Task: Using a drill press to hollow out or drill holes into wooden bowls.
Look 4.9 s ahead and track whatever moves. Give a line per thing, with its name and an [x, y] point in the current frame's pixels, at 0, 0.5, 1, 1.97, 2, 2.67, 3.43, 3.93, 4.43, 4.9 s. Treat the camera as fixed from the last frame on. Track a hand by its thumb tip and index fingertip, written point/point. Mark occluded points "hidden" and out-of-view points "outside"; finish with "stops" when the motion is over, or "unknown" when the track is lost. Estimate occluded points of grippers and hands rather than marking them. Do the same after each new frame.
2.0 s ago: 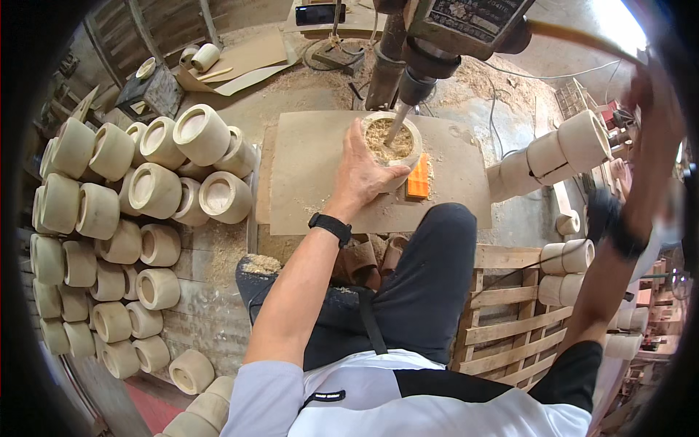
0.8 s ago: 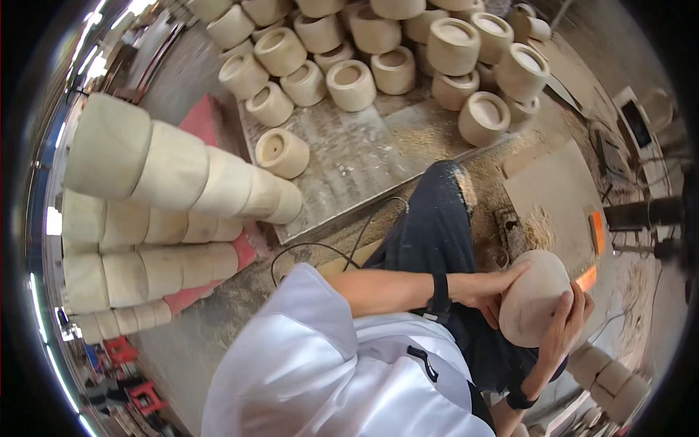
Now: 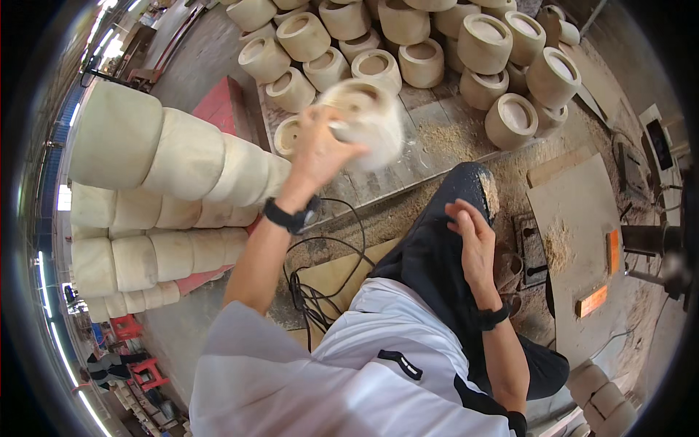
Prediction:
round wooden bowl: [363, 123] [279, 115] [274, 123] [282, 126] stops
round wooden bowl: [511, 121] [511, 121] [511, 121] [508, 121] [508, 121] [601, 233] [617, 273] stops
left hand: [363, 151]/[338, 114] [290, 118]/[258, 117] [284, 126]/[253, 119] [493, 118]/[490, 115] [491, 118]/[491, 117] [596, 208]/[597, 195] [595, 287]/[622, 237] [600, 294]/[621, 233] unknown
right hand: [466, 212]/[457, 199] [469, 231]/[459, 223] [465, 233]/[454, 226] [556, 364]/[555, 352] [556, 365]/[555, 353] unknown

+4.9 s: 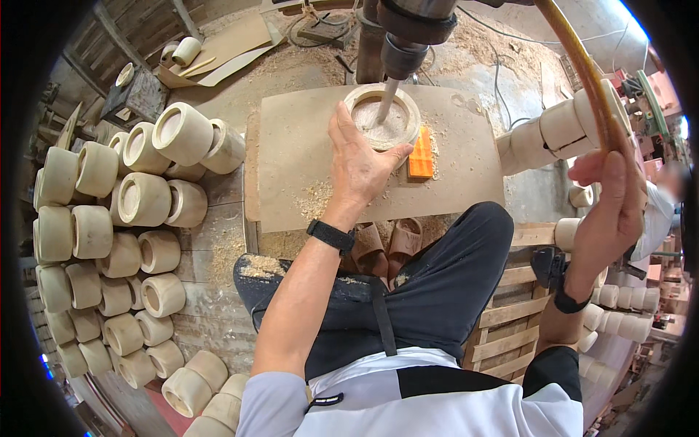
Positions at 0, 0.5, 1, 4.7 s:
round wooden bowl: [382, 122] [382, 121] [382, 122] [347, 244]
drill press feed lever: [584, 68] [530, 68] [501, 36] hidden
left hand: [406, 149]/[338, 104] [406, 149]/[340, 103] [404, 151]/[338, 103] [290, 259]/[320, 224]
right hand: [614, 156]/[608, 121] [523, 130]/[515, 116] [481, 71]/[478, 72] [398, 244]/[386, 193]

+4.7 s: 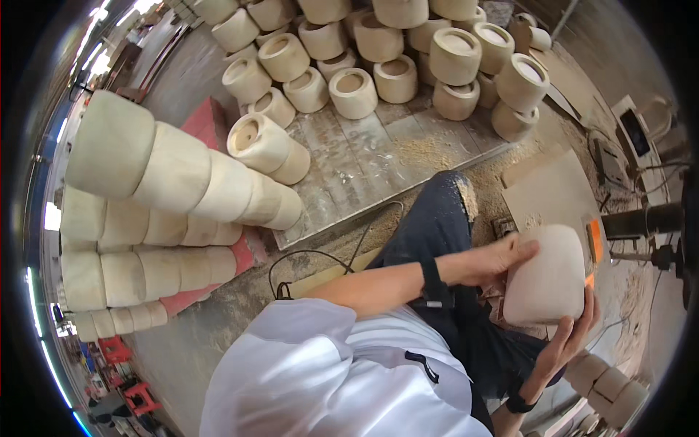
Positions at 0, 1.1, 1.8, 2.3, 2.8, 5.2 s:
round wooden bowl: [545, 275] [230, 119] stops
round wooden bowl: outside outside outside outside outside [590, 251]
left hand: [537, 239]/[535, 245] [239, 109]/[204, 112] [318, 58]/[293, 45] outside outside [580, 276]/[594, 213]
right hand: [572, 311]/[588, 287] [497, 276]/[493, 264] [500, 290]/[498, 282] [507, 307]/[506, 300] [504, 319]/[505, 312] unknown

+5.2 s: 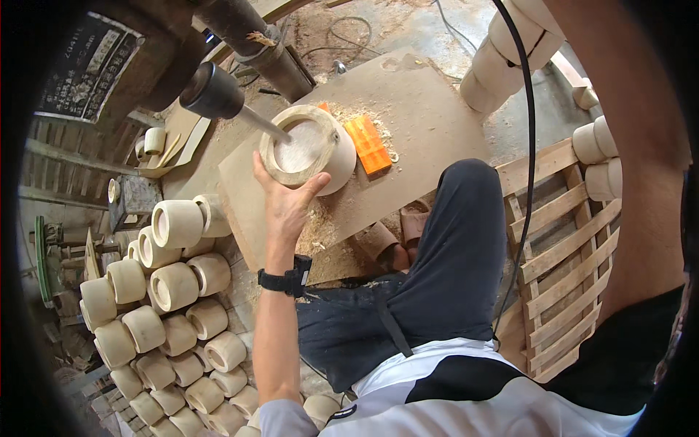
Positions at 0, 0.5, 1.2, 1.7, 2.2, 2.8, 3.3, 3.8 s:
left hand: [334, 175]/[263, 149] [339, 165]/[267, 139] [348, 154]/[267, 141] unknown

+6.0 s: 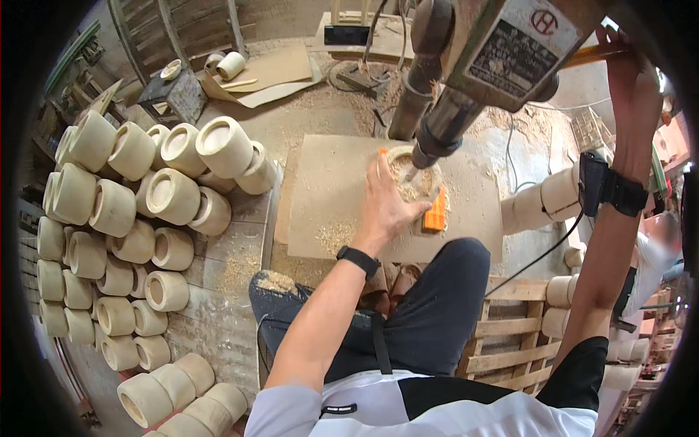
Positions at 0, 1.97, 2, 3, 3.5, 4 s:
round wooden bowl: [412, 177] [396, 201] [392, 205] [123, 344] [109, 406] [116, 408]
left hand: [425, 204]/[377, 154] [405, 235]/[362, 178] [403, 241]/[352, 184] [144, 356]/[105, 359] unknown

